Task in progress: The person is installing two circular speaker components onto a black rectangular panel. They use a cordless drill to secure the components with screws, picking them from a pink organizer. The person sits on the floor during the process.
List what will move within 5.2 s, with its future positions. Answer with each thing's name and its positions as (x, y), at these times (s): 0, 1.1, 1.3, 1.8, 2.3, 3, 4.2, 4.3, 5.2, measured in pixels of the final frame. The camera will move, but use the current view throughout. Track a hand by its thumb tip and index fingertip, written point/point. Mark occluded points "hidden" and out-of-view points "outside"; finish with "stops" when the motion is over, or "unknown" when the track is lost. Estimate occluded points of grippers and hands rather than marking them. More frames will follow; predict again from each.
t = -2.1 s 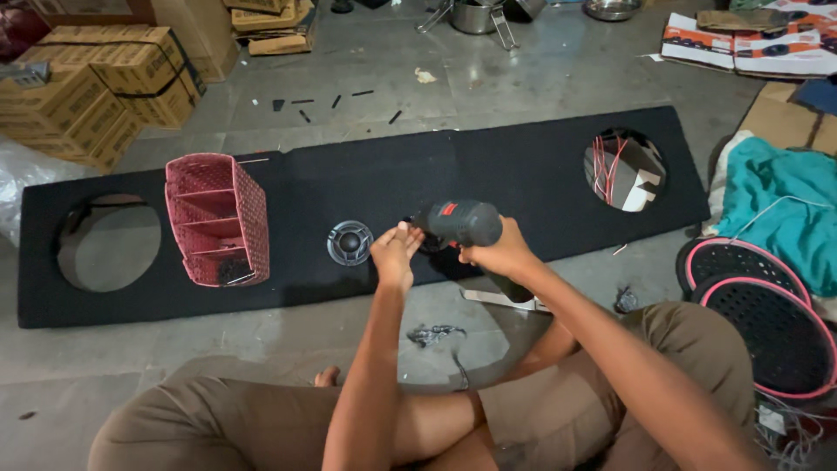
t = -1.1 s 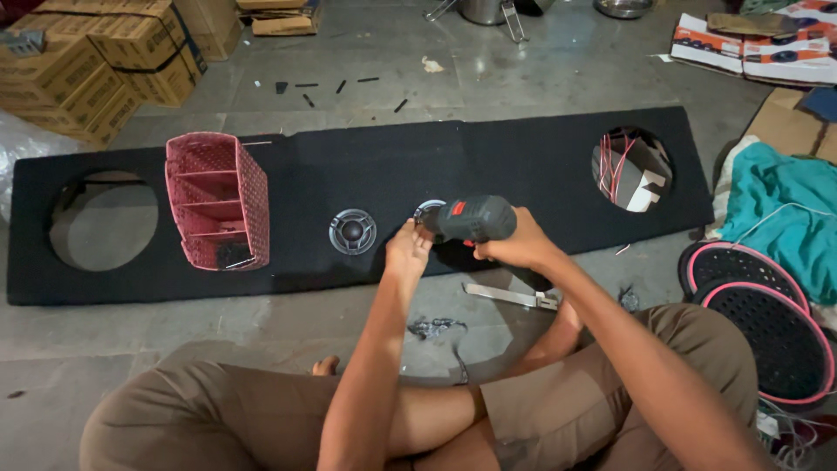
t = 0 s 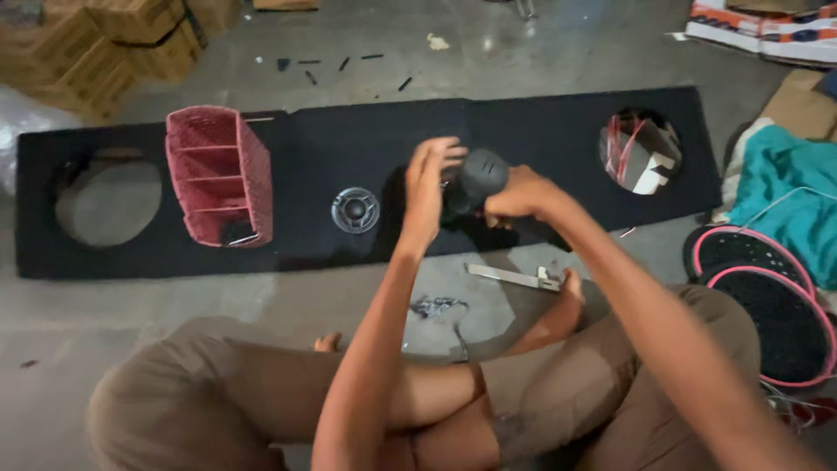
dark cordless drill with red trim: (480, 186) (501, 158) (489, 144) (477, 136) (458, 166) (466, 168) (496, 174) (496, 168) (488, 193)
left hand: (441, 158)/(454, 155) (461, 146)/(468, 164) (458, 145)/(467, 164) (455, 147)/(461, 166) (452, 152)/(460, 168) (446, 157)/(457, 176) (426, 203)/(411, 179) (435, 208)/(418, 178) (438, 207)/(431, 185)
right hand: (491, 221)/(487, 213) (481, 219)/(486, 214) (481, 215)/(484, 212) (475, 216)/(479, 216) (478, 223)/(479, 219) (477, 226)/(481, 223) (479, 243)/(492, 217) (481, 240)/(493, 217) (500, 223)/(490, 203)

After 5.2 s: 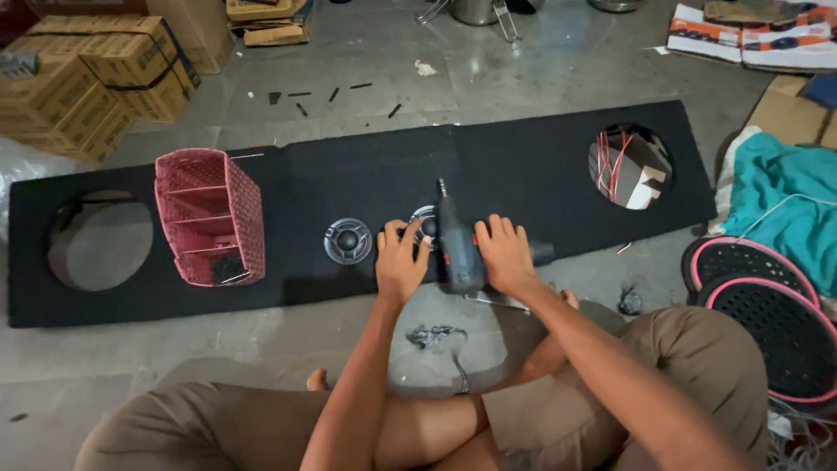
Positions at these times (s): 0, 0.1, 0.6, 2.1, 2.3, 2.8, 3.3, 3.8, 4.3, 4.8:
dark cordless drill with red trim: (466, 256) (466, 263) (486, 283) stops
left hand: (429, 242)/(420, 221) (431, 248)/(420, 221) (445, 264)/(442, 225) (410, 246)/(401, 226) (401, 249)/(379, 215) (376, 244)/(329, 224) (375, 244)/(330, 225) (393, 251)/(369, 210) (378, 247)/(384, 205) (379, 242)/(333, 191)
right hand: (492, 255)/(481, 235) (491, 269)/(479, 232) (492, 282)/(478, 226) (393, 226)/(404, 221) (411, 241)/(417, 211) (423, 249)/(415, 208) (422, 249)/(416, 209) (427, 254)/(411, 214) (439, 240)/(427, 223) (442, 251)/(422, 193)

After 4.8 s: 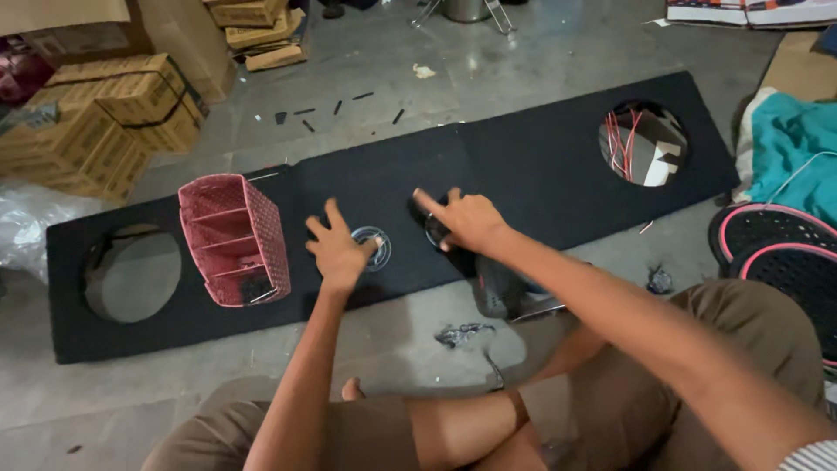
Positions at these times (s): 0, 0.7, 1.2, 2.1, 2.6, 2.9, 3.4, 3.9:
dark cordless drill with red trim: (505, 283) (505, 283) (505, 283) (630, 267) (634, 252) stops
left hand: (381, 245)/(329, 200) (376, 231)/(343, 211) (401, 276)/(367, 233) (394, 271)/(368, 229) (378, 250)/(339, 222) (374, 246)/(341, 233) stops
right hand: (444, 247)/(417, 192) (451, 209)/(480, 180) (476, 268)/(486, 218) (590, 232)/(621, 218) (606, 204)/(625, 175) (590, 199)/(608, 176) (494, 239)/(492, 211) (833, 169)/(820, 145)

